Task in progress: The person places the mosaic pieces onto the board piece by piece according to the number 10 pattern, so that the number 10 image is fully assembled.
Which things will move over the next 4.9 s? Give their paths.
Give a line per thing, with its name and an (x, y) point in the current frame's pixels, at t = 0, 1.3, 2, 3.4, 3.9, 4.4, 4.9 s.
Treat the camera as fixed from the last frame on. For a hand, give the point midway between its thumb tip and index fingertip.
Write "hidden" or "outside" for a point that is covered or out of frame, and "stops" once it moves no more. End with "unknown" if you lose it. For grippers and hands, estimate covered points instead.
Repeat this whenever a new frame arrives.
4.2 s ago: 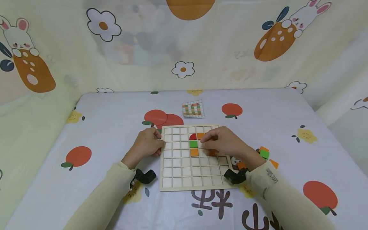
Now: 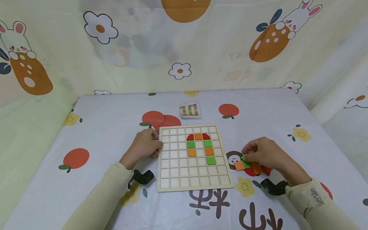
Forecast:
green square tile: (245, 157) (243, 157) (201, 157) (193, 161) stops
orange square tile: (239, 165) (239, 165) (239, 165) (239, 165) (239, 165) (240, 166) (227, 167)
right hand: (246, 155) (245, 153) (208, 152) (200, 156) (227, 151) (241, 165) (231, 163)

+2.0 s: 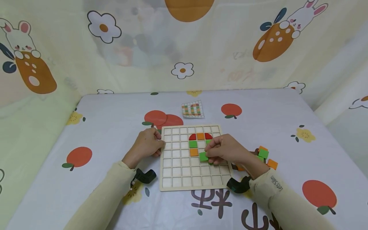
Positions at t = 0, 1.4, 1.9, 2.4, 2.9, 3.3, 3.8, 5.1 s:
green square tile: (204, 157) (195, 161) stops
orange square tile: (241, 168) (241, 168) (241, 168) (242, 166) (230, 167) (212, 167) (206, 168) (205, 170)
right hand: (211, 152) (202, 156) (229, 151) (243, 166) (233, 163) (219, 162) (212, 163) (233, 154)

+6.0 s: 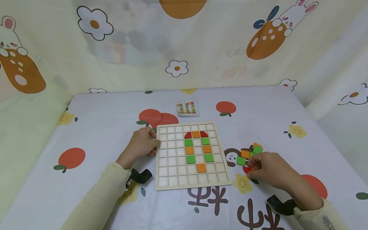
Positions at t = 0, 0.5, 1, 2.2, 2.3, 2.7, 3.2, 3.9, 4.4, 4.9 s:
red quarter-circle tile: (247, 169) (238, 170) (206, 166) (192, 168) stops
red quarter-circle tile: hidden hidden (264, 165) (264, 165) (264, 165) (264, 165) (264, 165) (265, 168) (249, 159) (224, 163)
right hand: (251, 171) (243, 168) (213, 162) (198, 163) (199, 163) (211, 160) (265, 163) (268, 168) (252, 158) (229, 160)

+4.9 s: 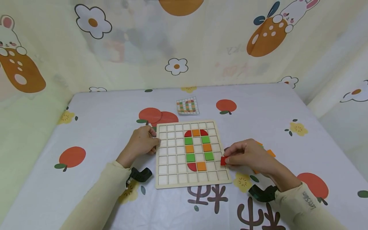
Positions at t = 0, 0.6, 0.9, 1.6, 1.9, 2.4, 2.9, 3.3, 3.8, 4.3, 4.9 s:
red quarter-circle tile: (224, 161) (212, 164) stops
orange square tile: (258, 143) (258, 143) (258, 143) (258, 143) (258, 143) (257, 142) (257, 145) (256, 146) (223, 136) (186, 135) (165, 134)
right hand: (229, 158) (218, 159) (218, 160) (218, 160) (222, 156) (259, 139) (260, 145) (259, 143) (229, 133) (193, 131) (173, 129)

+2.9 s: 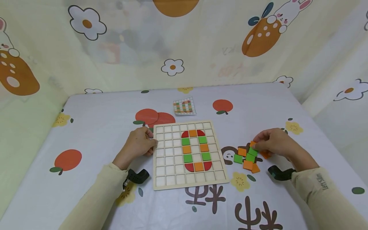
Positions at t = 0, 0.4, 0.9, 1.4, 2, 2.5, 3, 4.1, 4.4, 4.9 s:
orange square tile: (254, 144) (252, 145) (219, 136) (183, 135) (162, 135) stops
right hand: (256, 144) (255, 143) (225, 132) (190, 131) (170, 130) (168, 130) (167, 131) (223, 134) (237, 150) (240, 159)

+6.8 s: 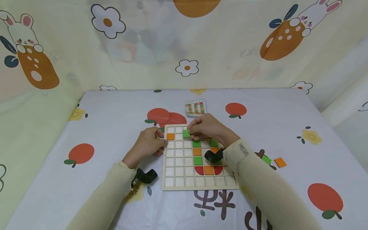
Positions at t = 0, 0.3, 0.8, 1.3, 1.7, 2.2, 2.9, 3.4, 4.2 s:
green square tile: (187, 134) (181, 133) (180, 135) stops
orange square tile: (256, 158) (256, 158) (256, 158) (256, 158) (256, 159) (256, 159) (239, 150) (202, 142) (180, 142)
right hand: (193, 129) (188, 129) (187, 131) (187, 131) (211, 129) (253, 152) (242, 147) (209, 138) (188, 138)

